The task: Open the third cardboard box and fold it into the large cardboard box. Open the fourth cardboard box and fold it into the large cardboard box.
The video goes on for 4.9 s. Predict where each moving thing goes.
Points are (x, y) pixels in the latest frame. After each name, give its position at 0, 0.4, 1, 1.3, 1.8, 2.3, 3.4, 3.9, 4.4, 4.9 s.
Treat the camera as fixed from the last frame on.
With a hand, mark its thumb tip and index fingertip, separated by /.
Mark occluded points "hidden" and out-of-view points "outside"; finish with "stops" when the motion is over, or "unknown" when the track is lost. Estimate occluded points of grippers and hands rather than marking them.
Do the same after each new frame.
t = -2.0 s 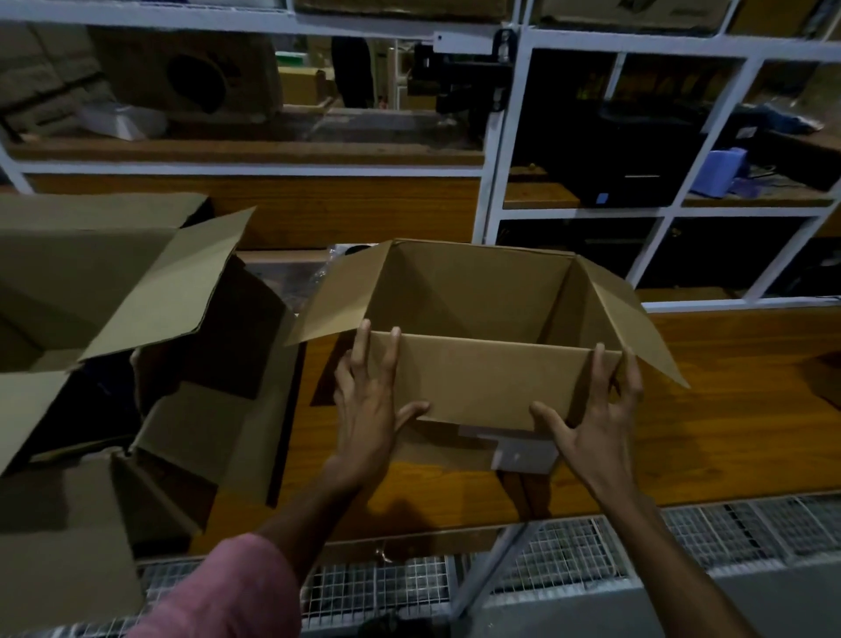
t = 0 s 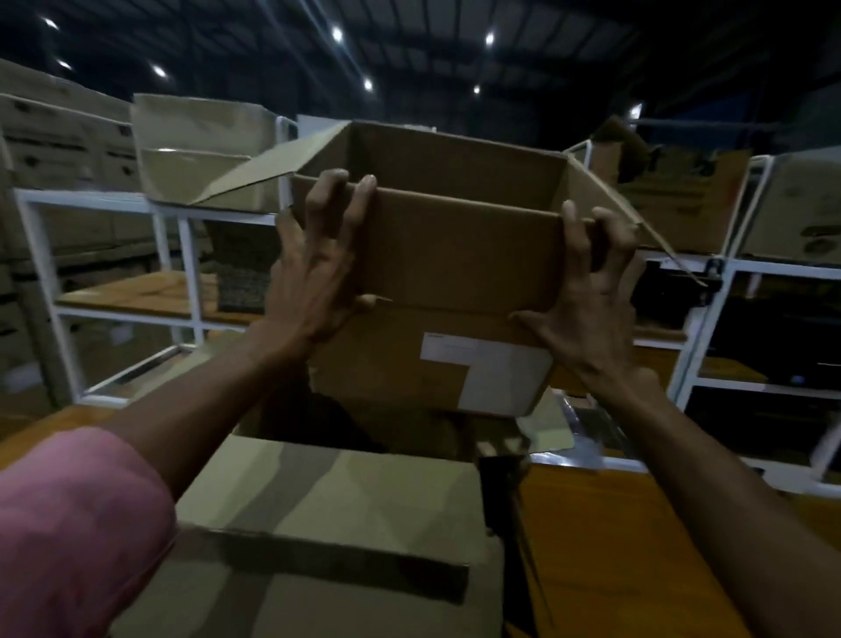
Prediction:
brown cardboard box with white label: hidden (358, 317) (359, 376) (359, 409) (356, 417) (367, 419) hidden hidden hidden hidden

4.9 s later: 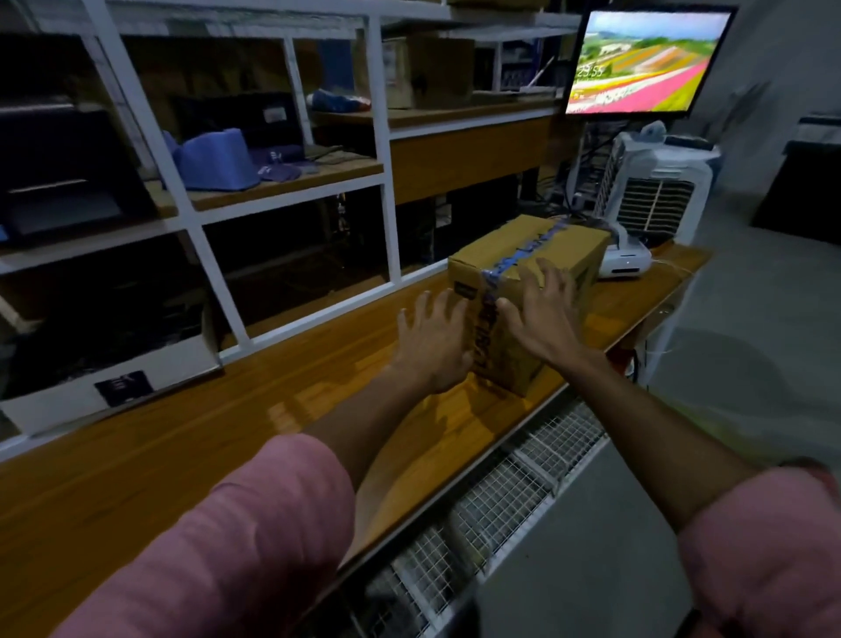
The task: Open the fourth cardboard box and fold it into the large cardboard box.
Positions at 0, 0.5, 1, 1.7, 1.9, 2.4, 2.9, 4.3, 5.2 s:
yellow baby wash cardboard box: (530, 296) (508, 286) (447, 298) (369, 320) (365, 321) (260, 325) (159, 395) (21, 489) outside
left hand: (474, 353)/(466, 294) (476, 348)/(461, 286) (396, 330)/(373, 289) (352, 315)/(325, 265) (356, 311)/(327, 264) (212, 335)/(167, 329) (76, 404)/(46, 387) outside outside
right hand: (502, 299)/(524, 272) (454, 315)/(472, 295) (411, 350)/(414, 345) (397, 331)/(420, 304) (402, 321)/(435, 294) (282, 311)/(293, 274) (116, 454)/(120, 414) (13, 486)/(29, 408) outside

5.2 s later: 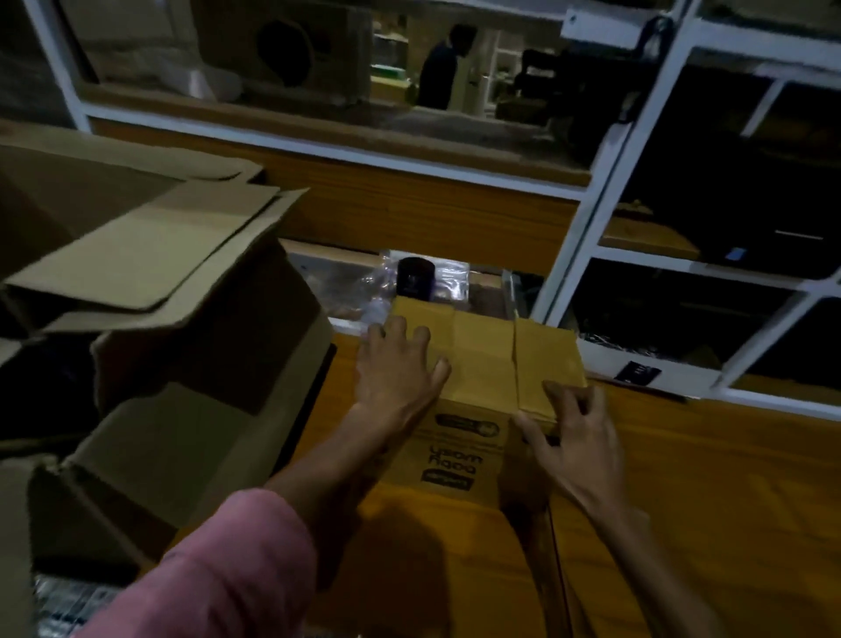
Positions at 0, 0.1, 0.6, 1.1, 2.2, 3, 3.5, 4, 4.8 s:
yellow baby wash cardboard box: (473, 395) (478, 393) (444, 434) (428, 435) (475, 423) (474, 434) (486, 430) (486, 428) (493, 444)
left hand: (443, 354)/(416, 343) (440, 359)/(416, 344) (403, 399)/(384, 389) (407, 404)/(416, 365) (460, 395)/(453, 372) (499, 444)/(471, 438) (476, 474)/(483, 437) (426, 407)/(411, 371) (389, 399)/(385, 376)
right hand: (523, 412)/(546, 384) (520, 418)/(546, 393) (494, 474)/(529, 437) (397, 459)/(429, 429) (603, 417)/(594, 441) (488, 447)/(493, 451) (507, 466)/(495, 447) (488, 461)/(487, 447) (493, 476)/(493, 468)

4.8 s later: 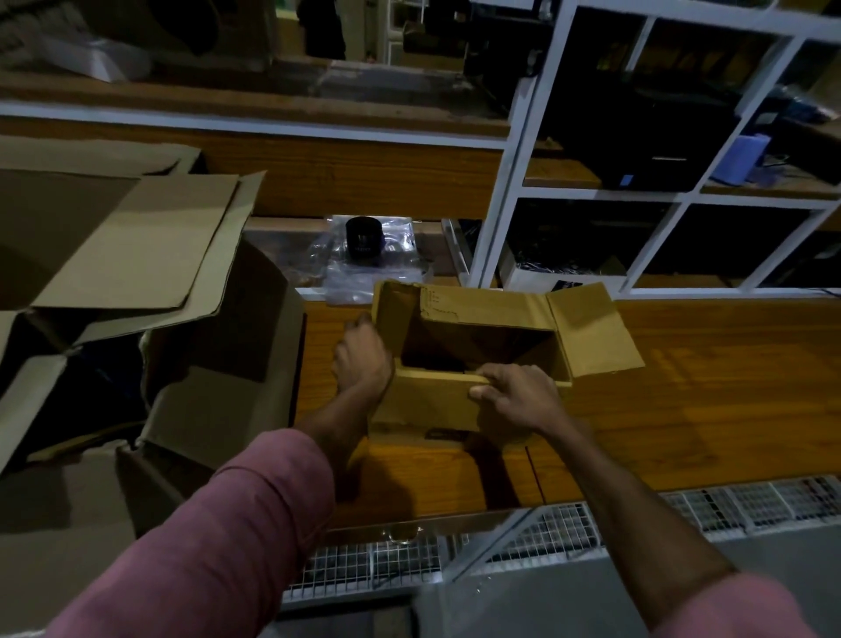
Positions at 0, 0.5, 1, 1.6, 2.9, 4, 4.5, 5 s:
yellow baby wash cardboard box: (467, 362) (466, 359) (463, 350) (463, 355) (475, 347) (507, 298) (454, 97) outside
left hand: (378, 345)/(370, 328) (447, 338)/(440, 326) (446, 319)/(428, 294) (445, 321)/(430, 308) (430, 399)/(424, 342) (454, 344)/(461, 264) (374, 183)/(364, 8) outside
right hand: (471, 384)/(469, 379) (465, 356)/(461, 358) (460, 295)/(462, 269) (463, 293)/(459, 282) (516, 405)/(524, 377) (543, 370)/(583, 291) (519, 210)/(601, 61) (185, 114)/outside

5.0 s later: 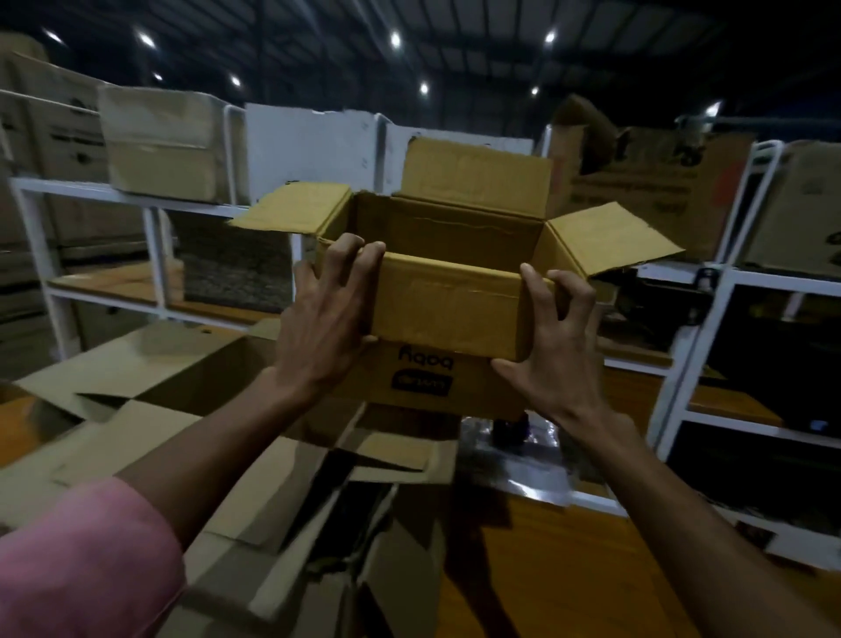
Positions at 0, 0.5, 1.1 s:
yellow baby wash cardboard box: (440, 296) (246, 293) (248, 380)
left hand: (378, 338)/(372, 249) (196, 329)/(187, 248) (195, 428)/(212, 373)
right hand: (491, 357)/(529, 268) (299, 350)/(316, 271) (252, 434)/(309, 412)

